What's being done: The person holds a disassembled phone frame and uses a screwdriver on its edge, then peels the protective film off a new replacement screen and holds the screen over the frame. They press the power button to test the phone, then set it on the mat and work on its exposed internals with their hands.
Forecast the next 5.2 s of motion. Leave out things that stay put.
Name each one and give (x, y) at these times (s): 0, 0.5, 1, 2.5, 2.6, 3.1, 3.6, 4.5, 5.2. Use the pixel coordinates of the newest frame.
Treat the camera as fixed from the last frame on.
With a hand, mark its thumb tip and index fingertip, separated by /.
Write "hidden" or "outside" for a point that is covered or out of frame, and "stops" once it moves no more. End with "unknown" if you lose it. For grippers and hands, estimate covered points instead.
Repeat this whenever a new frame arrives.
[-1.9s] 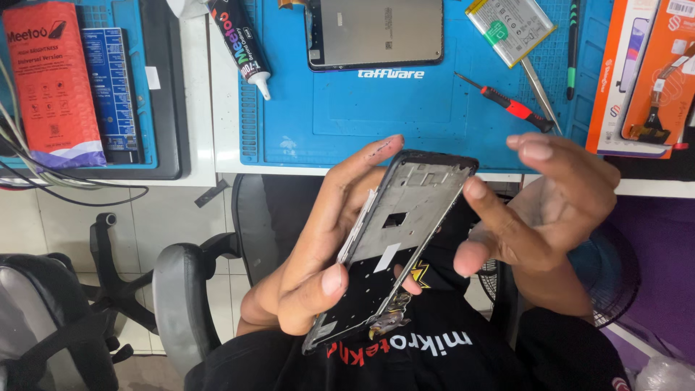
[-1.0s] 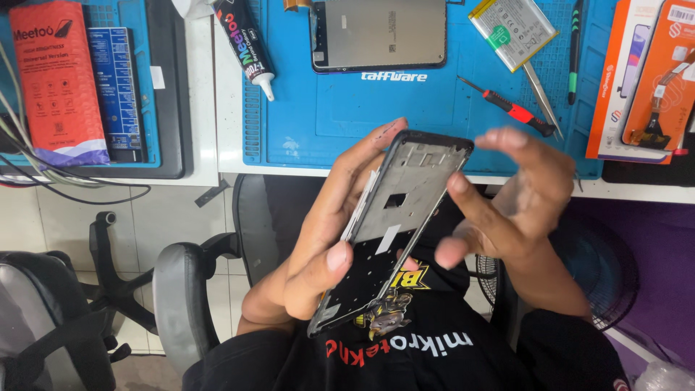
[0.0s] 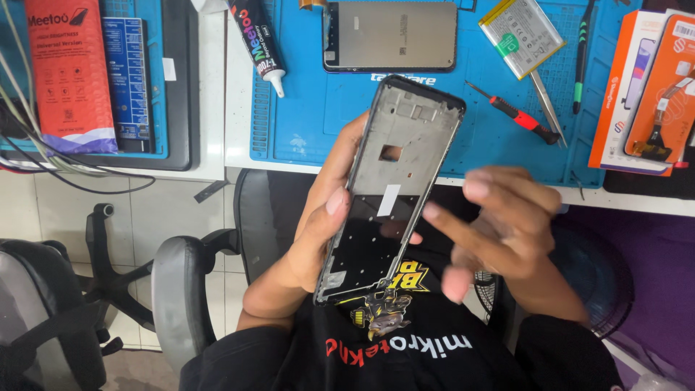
disassembled phone frame: (389, 191) (396, 184) (390, 171) (409, 175) (416, 167) (332, 154) (328, 144) (361, 133) (358, 133)
left hand: (346, 194)/(387, 108) (353, 183)/(393, 97) (347, 173)/(385, 97) (383, 226)/(379, 95) (389, 231)/(382, 98) (284, 189)/(320, 98) (275, 146)/(328, 89) (314, 130)/(363, 68) (308, 128)/(357, 67)
right hand: (446, 300)/(429, 205) (463, 310)/(439, 203) (446, 292)/(427, 194) (427, 197)/(430, 188) (427, 195)/(429, 190) (527, 143)/(531, 153) outside outside outside

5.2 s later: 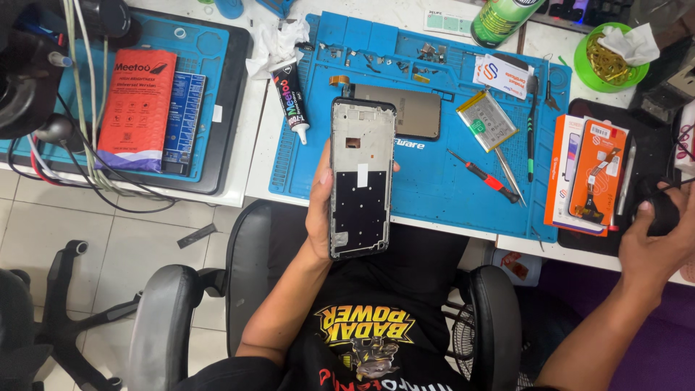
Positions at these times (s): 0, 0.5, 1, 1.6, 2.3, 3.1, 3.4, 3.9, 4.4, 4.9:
disassembled phone frame: (362, 178) (360, 178) (360, 178) (361, 177) (371, 173) (402, 236) (401, 234) (397, 229) (384, 231) (384, 226)
black computer mouse: (660, 206) (662, 208) (662, 208) (661, 207) (630, 208) (630, 208) (630, 208) (630, 208) hidden hidden
left hand: (324, 168)/(364, 129) (323, 167)/(363, 127) (324, 166)/(364, 129) (324, 165)/(363, 129) (325, 165)/(365, 118) (355, 236)/(400, 172) (356, 225)/(400, 166) (353, 228)/(386, 160) (334, 249)/(361, 176) (345, 259)/(358, 165)
right hand: (647, 209)/(688, 188) (648, 210)/(682, 190) (649, 212)/(667, 200) (647, 213)/(663, 202) (685, 209)/(692, 195) (458, 261)/(464, 161) (442, 282)/(460, 181) (430, 336)/(433, 233) (433, 360)/(420, 260) (426, 262)/(434, 246)

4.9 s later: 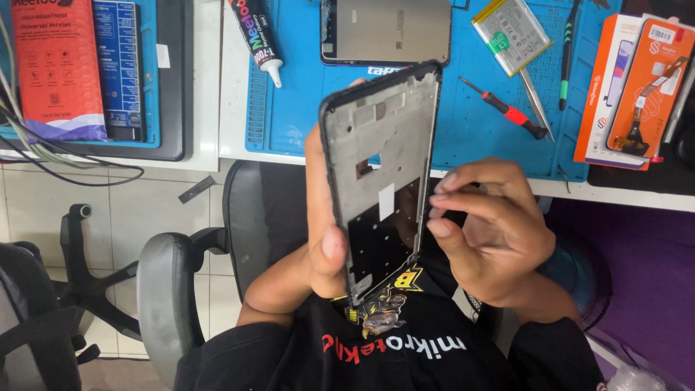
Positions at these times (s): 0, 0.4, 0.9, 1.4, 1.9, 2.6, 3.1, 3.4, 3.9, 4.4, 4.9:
disassembled phone frame: (383, 188) (394, 189) (382, 173) (406, 174) (393, 179) (387, 211) (364, 278) (350, 273) (339, 205) (371, 177) (383, 182)
left hand: (337, 237)/(348, 111) (353, 237)/(360, 95) (326, 196)/(365, 109) (386, 256)/(363, 108) (372, 244)/(345, 94) (380, 312)/(324, 166) (382, 343)/(300, 262) (375, 337)/(288, 259) (311, 276)/(379, 189) (296, 180)/(397, 162) (312, 175)/(392, 150)
right hand: (434, 219)/(443, 199) (429, 201)/(431, 194) (447, 199)/(449, 205) (424, 197)/(432, 182) (449, 185)/(450, 178) (426, 200)/(436, 197) (412, 213)/(420, 210) (411, 215)/(423, 213) (459, 197)/(476, 199) (456, 170)/(481, 182) (445, 169)/(441, 165)

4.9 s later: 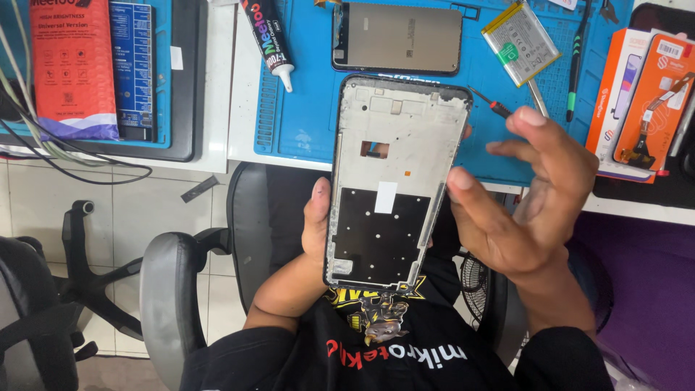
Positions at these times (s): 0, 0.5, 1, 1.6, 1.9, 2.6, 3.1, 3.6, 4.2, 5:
disassembled phone frame: (389, 188) (384, 185) (398, 199) (384, 197) (388, 202) (404, 209) (381, 202) (393, 208) (374, 202) (374, 199)
left hand: (318, 179)/(398, 156) (310, 182)/(397, 166) (340, 232)/(380, 136) (311, 205)/(380, 166) (320, 216)/(380, 150) (349, 245)/(396, 122) (313, 213)/(372, 156) (339, 242)/(392, 121) (298, 198)/(375, 174) (301, 195)/(378, 176)
right hand: (451, 177)/(448, 173) (462, 185)/(468, 182) (453, 188)/(467, 181) (500, 168)/(484, 183) (473, 164)/(482, 149) (480, 158)/(469, 164) (465, 165)/(474, 148) (457, 163)/(460, 166) (500, 145)/(504, 142) (445, 252)/(451, 119)

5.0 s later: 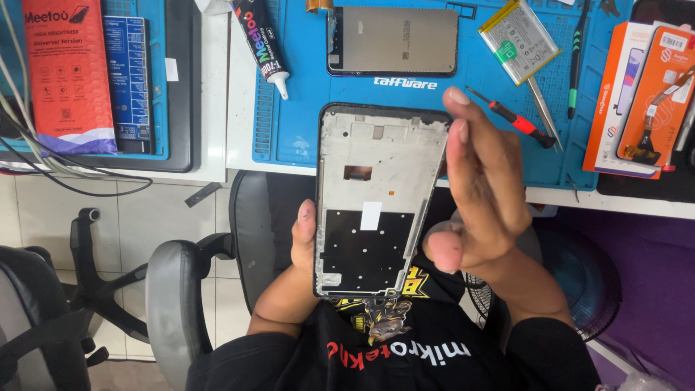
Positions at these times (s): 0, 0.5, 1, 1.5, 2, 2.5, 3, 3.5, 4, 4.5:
disassembled phone frame: (375, 202) (365, 196) (364, 196) (370, 197) (372, 181) (368, 176) (389, 193) (386, 189) (385, 181) (373, 174)
left hand: (301, 201)/(378, 178) (292, 199)/(377, 174) (292, 204)/(379, 174) (300, 216)/(378, 182) (305, 209)/(363, 161) (303, 208)/(345, 152) (345, 251)/(360, 139) (341, 245)/(355, 132) (330, 232)/(367, 136) (306, 205)/(364, 158)
right hand: (445, 259)/(449, 123) (460, 275)/(458, 152) (458, 261)/(440, 180) (483, 168)/(484, 169) (458, 197)/(460, 171) (454, 245)/(440, 227) (442, 205)/(443, 198) (443, 208)/(442, 202) (455, 200)/(447, 206) (460, 209)/(471, 182)

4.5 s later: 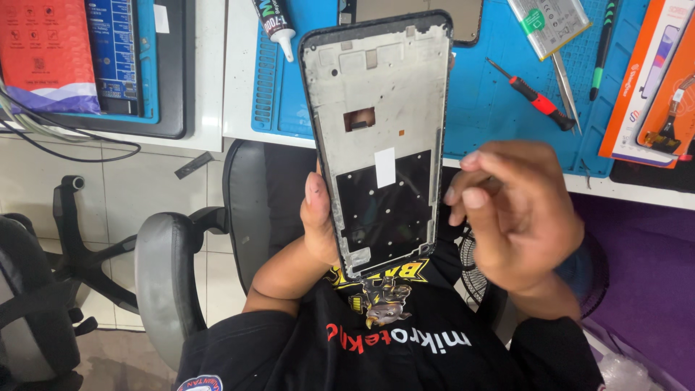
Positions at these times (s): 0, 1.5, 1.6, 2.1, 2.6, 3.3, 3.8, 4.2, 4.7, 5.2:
disassembled phone frame: (380, 150) (375, 165) (374, 161) (388, 168) (392, 165) (396, 172) (394, 169) (392, 166) (395, 165) (410, 178)
left hand: (309, 180)/(370, 133) (307, 197)/(397, 188) (307, 188)/(398, 183) (320, 209)/(401, 156) (311, 193)/(414, 165) (327, 217)/(408, 160) (329, 214)/(383, 152) (327, 206)/(373, 144) (314, 172)/(392, 151) (333, 168)/(396, 142)
right hand: (470, 191)/(485, 163) (468, 184)/(456, 183) (498, 169)/(471, 182) (454, 176)/(460, 168) (496, 152)/(473, 175) (458, 168)/(464, 154) (455, 170)/(457, 166) (463, 168)/(459, 164) (525, 151)/(503, 182) (562, 99)/(563, 88)

